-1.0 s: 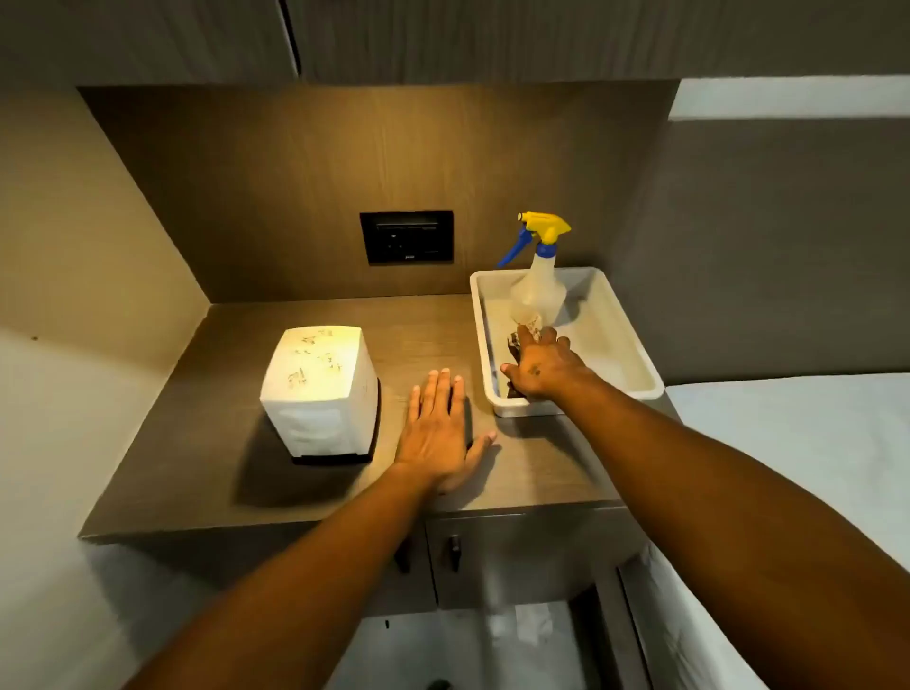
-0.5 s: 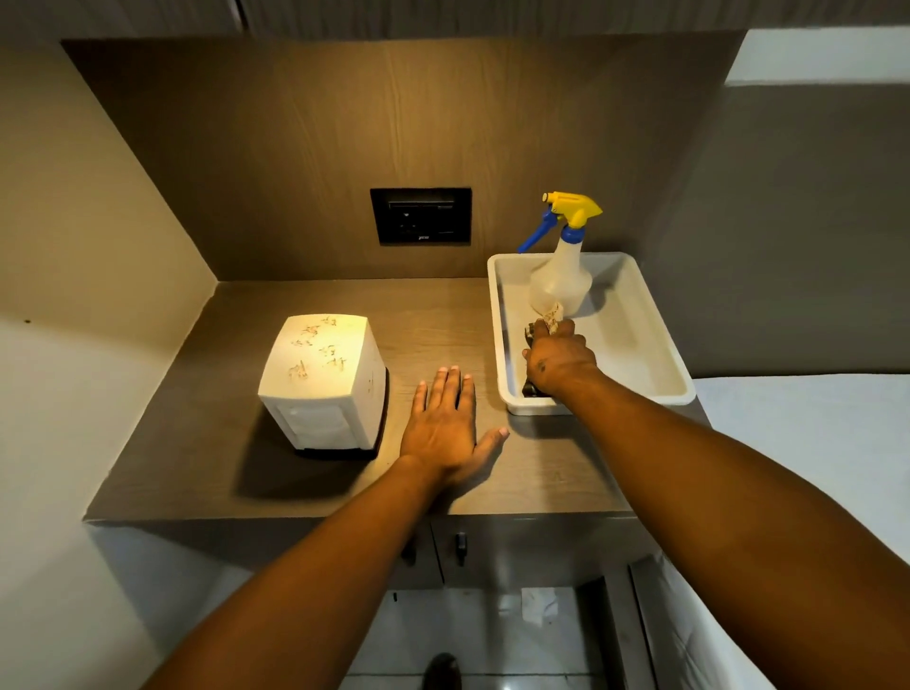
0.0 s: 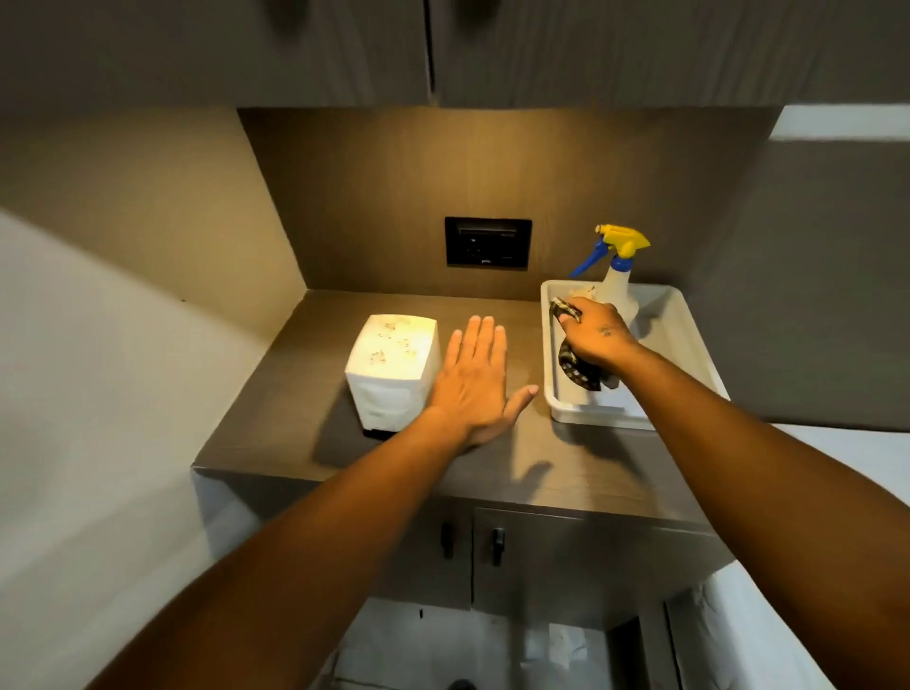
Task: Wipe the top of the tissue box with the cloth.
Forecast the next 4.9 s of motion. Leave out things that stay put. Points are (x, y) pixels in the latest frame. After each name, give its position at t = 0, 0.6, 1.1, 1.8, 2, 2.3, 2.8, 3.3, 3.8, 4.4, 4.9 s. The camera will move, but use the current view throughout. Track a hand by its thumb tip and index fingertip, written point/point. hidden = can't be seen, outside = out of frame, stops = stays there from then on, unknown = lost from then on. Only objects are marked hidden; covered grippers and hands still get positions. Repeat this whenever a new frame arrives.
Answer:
dark and cream checkered cloth: (573, 351) (458, 339) (437, 318) (386, 313) (410, 310) (369, 332) (369, 344) (394, 349) (373, 343) (394, 344) (395, 329)
left hand: (536, 382)/(500, 324) (381, 390)/(348, 311) (391, 403)/(386, 322) (396, 404)/(386, 329) (398, 403)/(388, 327) (397, 405)/(390, 327) (399, 406)/(390, 329) (398, 406)/(385, 331) (401, 404)/(388, 332) (401, 407)/(386, 333) (391, 398)/(371, 329)
right hand: (566, 311)/(565, 302) (440, 327)/(442, 307) (419, 326)/(426, 307) (384, 331)/(385, 316) (407, 330)/(408, 316) (372, 357)/(370, 344) (374, 371)/(370, 356) (394, 378)/(393, 361) (376, 369)/(370, 348) (395, 381)/(384, 350) (383, 352)/(383, 324)

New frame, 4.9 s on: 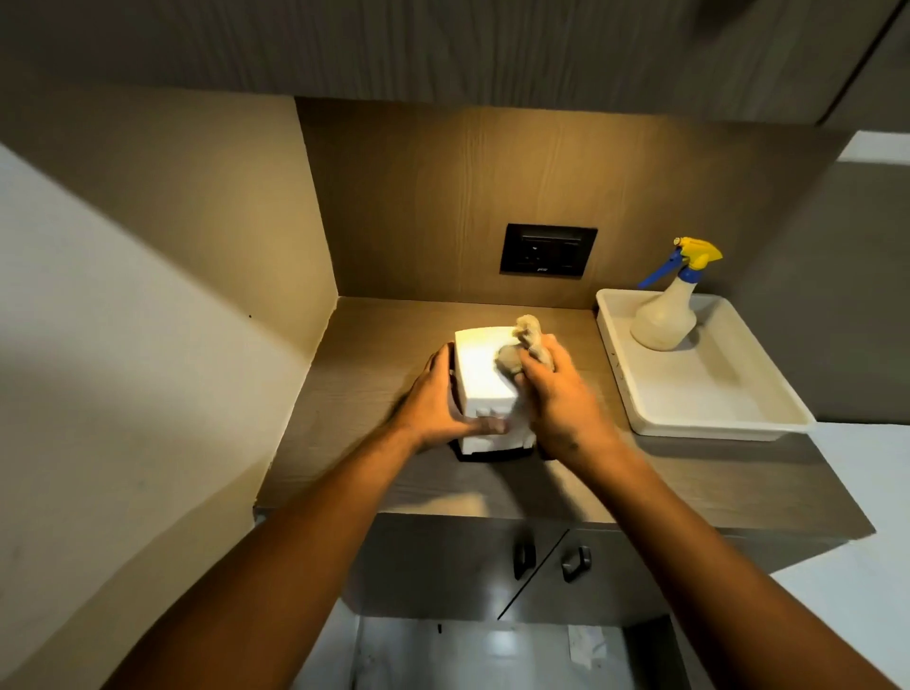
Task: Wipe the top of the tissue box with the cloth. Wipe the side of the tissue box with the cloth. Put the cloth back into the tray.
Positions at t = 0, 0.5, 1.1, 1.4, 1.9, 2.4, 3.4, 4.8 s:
dark and cream checkered cloth: (523, 351) (571, 460) (530, 445) (540, 420) (535, 417) (536, 409) (536, 400) (664, 368)
left hand: (509, 426)/(464, 345) (548, 358)/(507, 313) (526, 364)/(516, 317) (527, 368)/(519, 322) (527, 368)/(519, 323) (526, 367)/(519, 322) (528, 367)/(518, 322) (616, 378)/(584, 311)
right hand: (510, 377)/(506, 345) (586, 428)/(582, 415) (547, 427)/(551, 409) (559, 390)/(558, 374) (551, 392)/(542, 383) (551, 383)/(571, 362) (553, 369)/(550, 351) (687, 326)/(683, 303)

